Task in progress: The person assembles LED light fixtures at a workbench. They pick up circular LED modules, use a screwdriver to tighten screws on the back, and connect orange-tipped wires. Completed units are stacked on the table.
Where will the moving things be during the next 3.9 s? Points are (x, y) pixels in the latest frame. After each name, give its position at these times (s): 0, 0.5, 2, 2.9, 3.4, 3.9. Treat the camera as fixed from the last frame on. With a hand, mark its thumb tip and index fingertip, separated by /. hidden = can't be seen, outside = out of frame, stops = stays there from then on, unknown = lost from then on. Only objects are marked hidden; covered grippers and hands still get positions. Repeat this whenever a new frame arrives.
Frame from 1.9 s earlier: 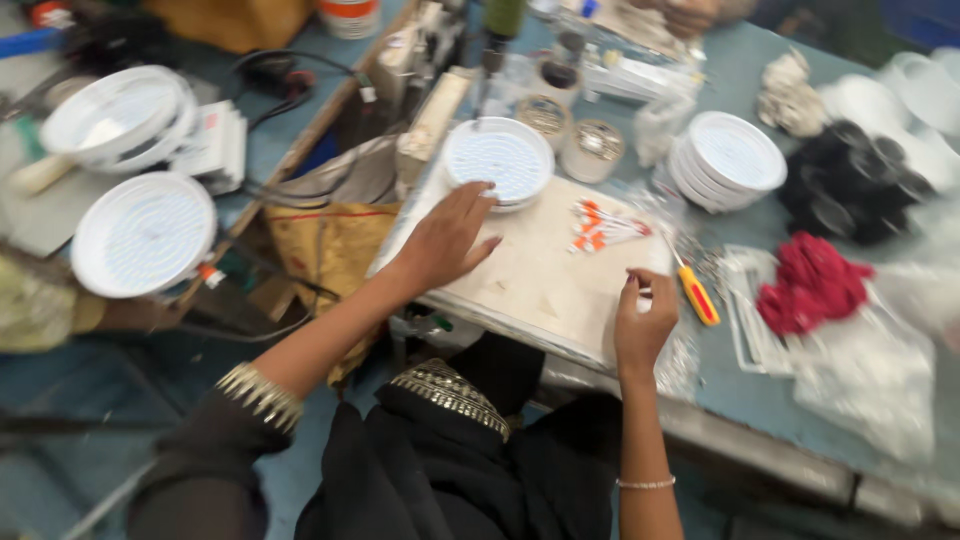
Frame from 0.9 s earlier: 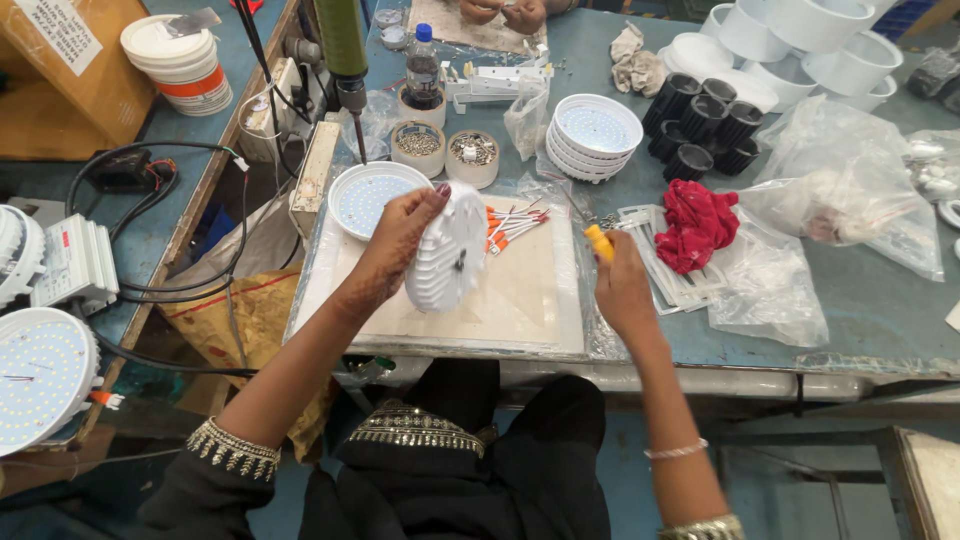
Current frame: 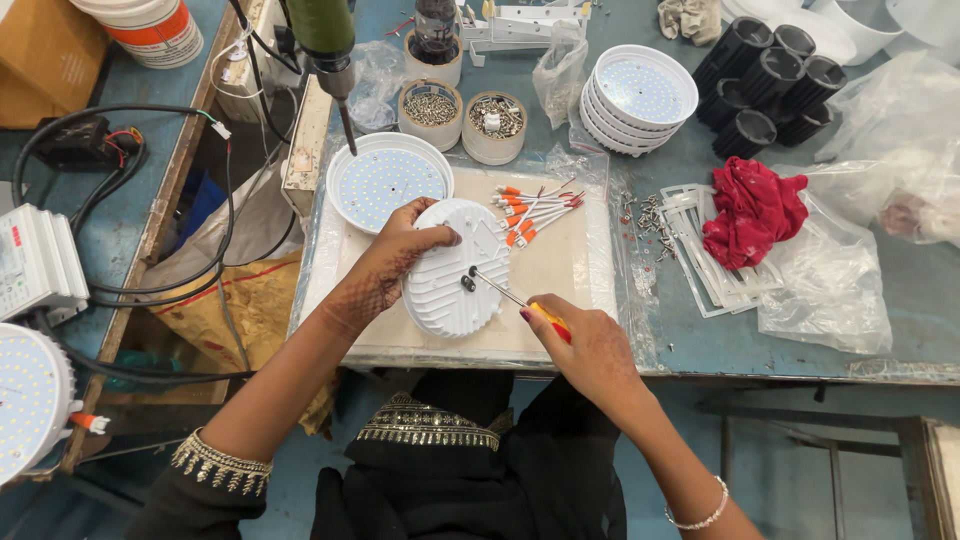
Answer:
round white LED module: (456, 270) (463, 278) (484, 271) (481, 268) (475, 268) (464, 271)
yellow-handled screwdriver: (537, 314) (543, 323) (566, 286) (561, 285) (556, 289) (546, 293)
left hand: (455, 236)/(454, 212) (464, 254)/(459, 224) (499, 245)/(497, 213) (496, 242)/(497, 210) (490, 239)/(496, 212) (463, 246)/(470, 214)
right hand: (527, 316)/(531, 308) (527, 334)/(548, 312) (554, 308)/(565, 284) (559, 305)/(566, 275) (546, 279)/(552, 303) (540, 310)/(551, 286)

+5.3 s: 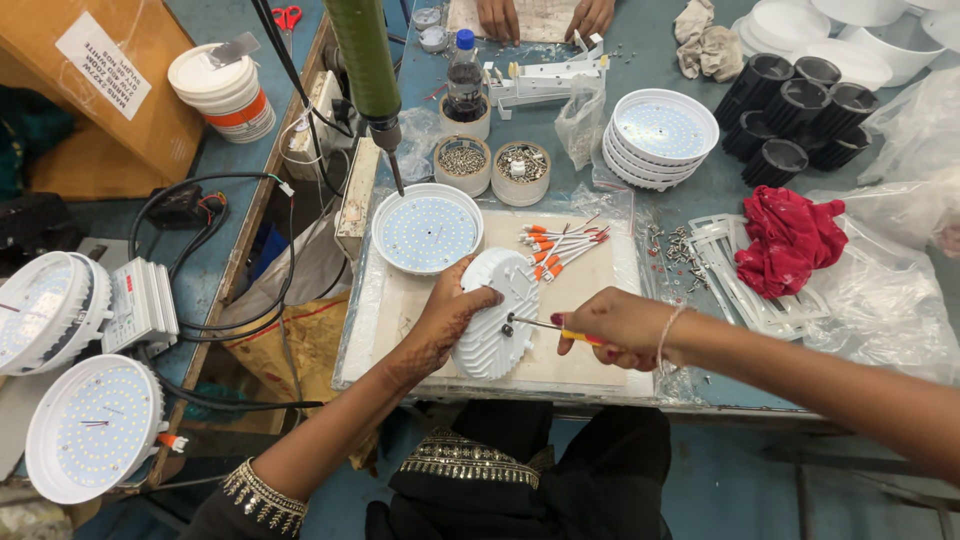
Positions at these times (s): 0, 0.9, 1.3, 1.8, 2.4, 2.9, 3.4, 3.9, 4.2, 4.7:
yellow-handled screwdriver: (571, 333) (597, 367) (673, 309) (651, 307) (624, 304) stops
white wire with orange connector: hidden hidden hidden hidden (575, 229) (633, 198) (605, 272) (569, 290) stops
left hand: (497, 296)/(499, 263) (510, 308)/(510, 267) (453, 309)/(455, 278) (466, 312)/(474, 282) (478, 308)/(489, 277) stops
right hand: (559, 321)/(569, 357) (565, 354)/(579, 334) (637, 294)/(645, 277) (587, 238)/(585, 231) (600, 214)/(589, 213) (608, 238)/(606, 223) (561, 296)/(555, 290) (536, 312)/(530, 308) (530, 317)/(527, 310) (525, 314)/(527, 307)

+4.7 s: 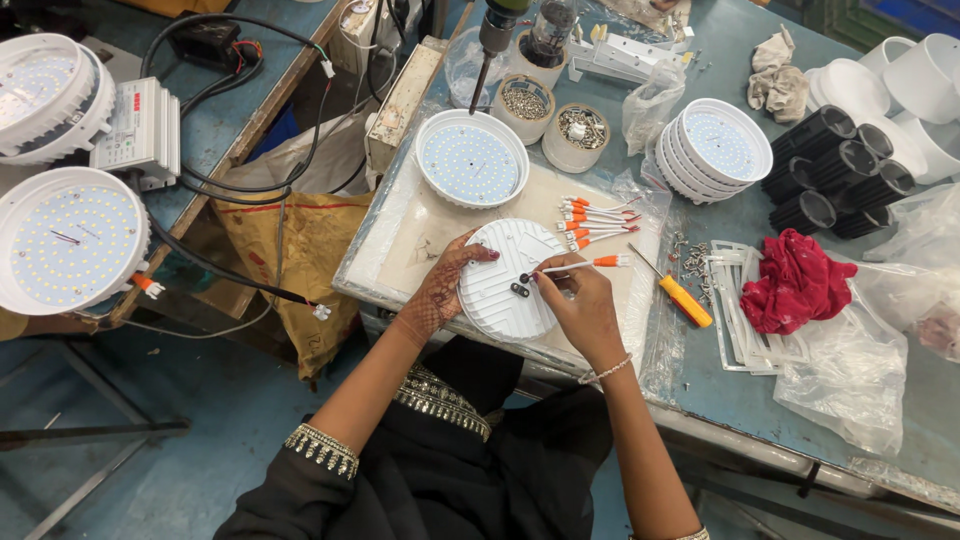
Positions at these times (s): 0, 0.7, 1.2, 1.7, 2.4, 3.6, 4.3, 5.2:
round white LED module: (514, 279) (514, 279) (515, 279) (517, 278) (515, 280) (532, 269) (524, 261) (8, 214)
white wire with orange connector: (582, 266) (571, 251) (556, 259) (552, 276) (550, 270) (567, 317) hidden (98, 282)
left hand: (490, 256)/(505, 234) (491, 258)/(506, 234) (493, 257)/(508, 233) (495, 255)/(511, 233) (494, 256)/(509, 235) (549, 333)/(540, 246) (542, 285)/(517, 239) (84, 260)/(82, 195)
right hand: (538, 277)/(541, 272) (536, 274)/(543, 268) (531, 277)/(540, 271) (543, 284)/(541, 275) (535, 276)/(529, 273) (551, 303)/(554, 266) (528, 305)/(550, 251) (595, 282)/(587, 272)

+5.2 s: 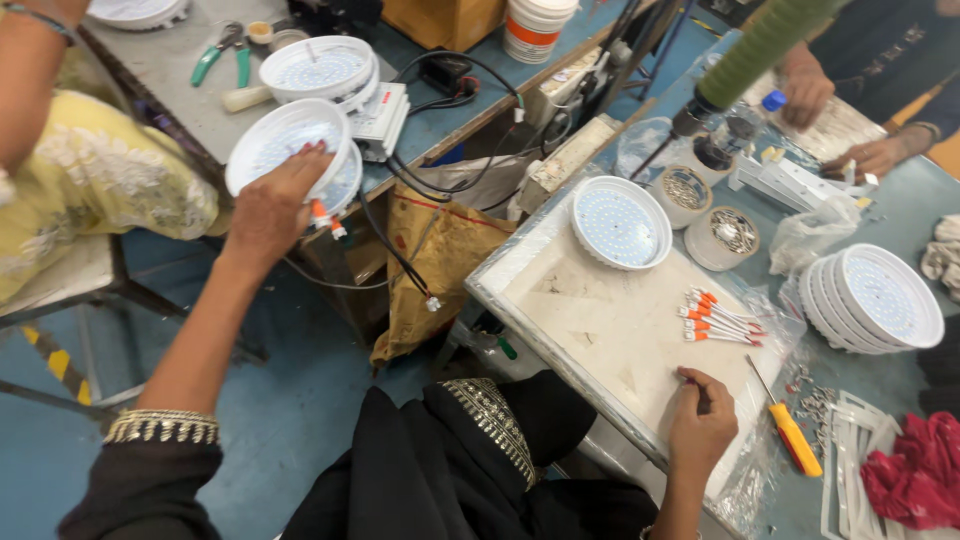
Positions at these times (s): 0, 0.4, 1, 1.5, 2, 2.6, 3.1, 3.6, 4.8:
round white LED module: (288, 148) (295, 156) (293, 170) (296, 171) (292, 169) (285, 165) stops
round white LED module: (621, 224) (621, 224) (621, 224) (621, 224) (621, 224) (621, 224) (621, 224) (609, 223) (637, 324)
yellow-handled screwdriver: (785, 422) (785, 422) (785, 422) (785, 422) (785, 422) (785, 422) (785, 422) (785, 422) (746, 409)
white wire with orange connector: (321, 214) (314, 214) (314, 223) (316, 224) (311, 220) (294, 226) stops
left hand: (303, 197)/(329, 152) (299, 201)/(328, 166) (316, 224)/(345, 170) (304, 234)/(310, 194) (298, 228)/(306, 190) (272, 228)/(260, 159) (367, 242)/(362, 196) (627, 274)/(641, 247) (655, 321)/(681, 281)
right hand: (694, 385)/(688, 372) (689, 388)/(682, 375) (688, 386)/(683, 372) (688, 387)/(682, 373) (690, 389)/(684, 375) (693, 388)/(686, 375) (691, 389)/(683, 376) (682, 395)/(677, 382) (729, 420)/(748, 419)

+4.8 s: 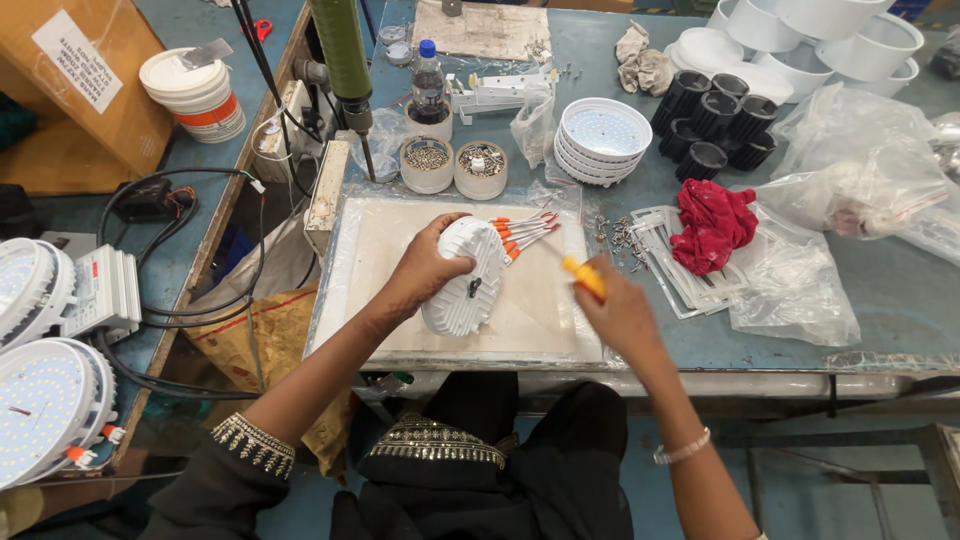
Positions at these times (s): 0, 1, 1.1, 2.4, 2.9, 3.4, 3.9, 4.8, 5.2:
yellow-handled screwdriver: (579, 272) (517, 314) (516, 314) (526, 289) (520, 286) (523, 287) (514, 291) (522, 301) (548, 293)
right hand: (575, 289)/(587, 277) (508, 320)/(501, 294) (510, 320)/(502, 291) (518, 292)/(500, 296) (534, 303)/(499, 272) (505, 290)/(491, 272) (505, 303)/(499, 288) (509, 305)/(497, 300) (533, 312)/(523, 289)

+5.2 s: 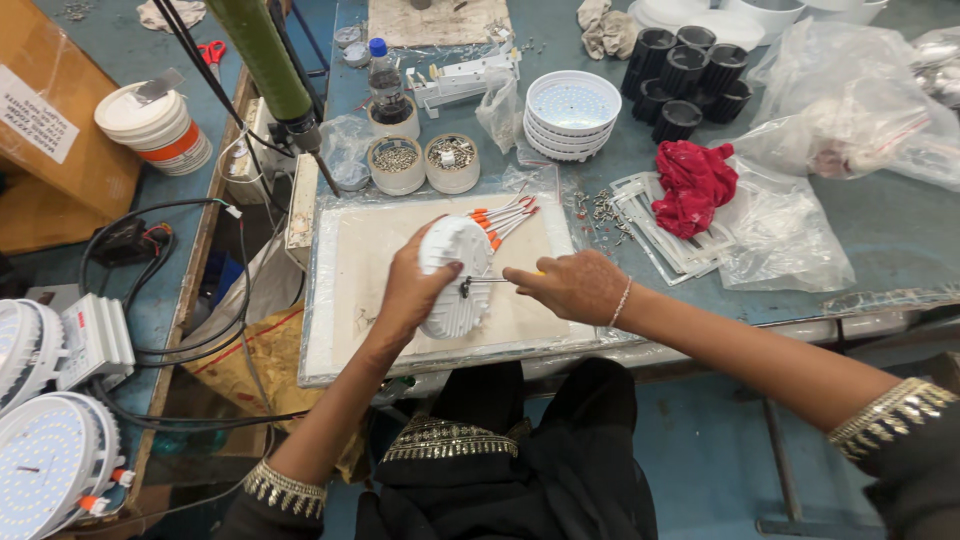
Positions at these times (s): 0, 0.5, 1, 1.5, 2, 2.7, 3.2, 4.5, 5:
round white LED module: (456, 278) (425, 288) (427, 287) (429, 285) (430, 285) (430, 285) (431, 286) (450, 261) (311, 296)
yellow-handled screwdriver: (533, 278) (551, 251) stops
white wire with orange connector: hidden hidden (503, 210) (515, 182) (453, 234) (453, 268) (450, 272) (475, 250) hidden
left hand: (461, 268)/(449, 220) (396, 285)/(391, 255) (400, 282)/(394, 252) (405, 282)/(396, 248) (407, 280)/(397, 248) (405, 279)/(396, 247) (407, 280)/(398, 249) (477, 297)/(425, 225) (308, 297)/(255, 283)
right hand: (523, 298)/(510, 277) (547, 264)/(546, 252) (531, 215)/(528, 213) (516, 221)/(512, 224) (455, 259)/(449, 256) (441, 281)/(434, 273) (438, 281)/(435, 273) (454, 266)/(473, 244) (447, 291)/(436, 236)

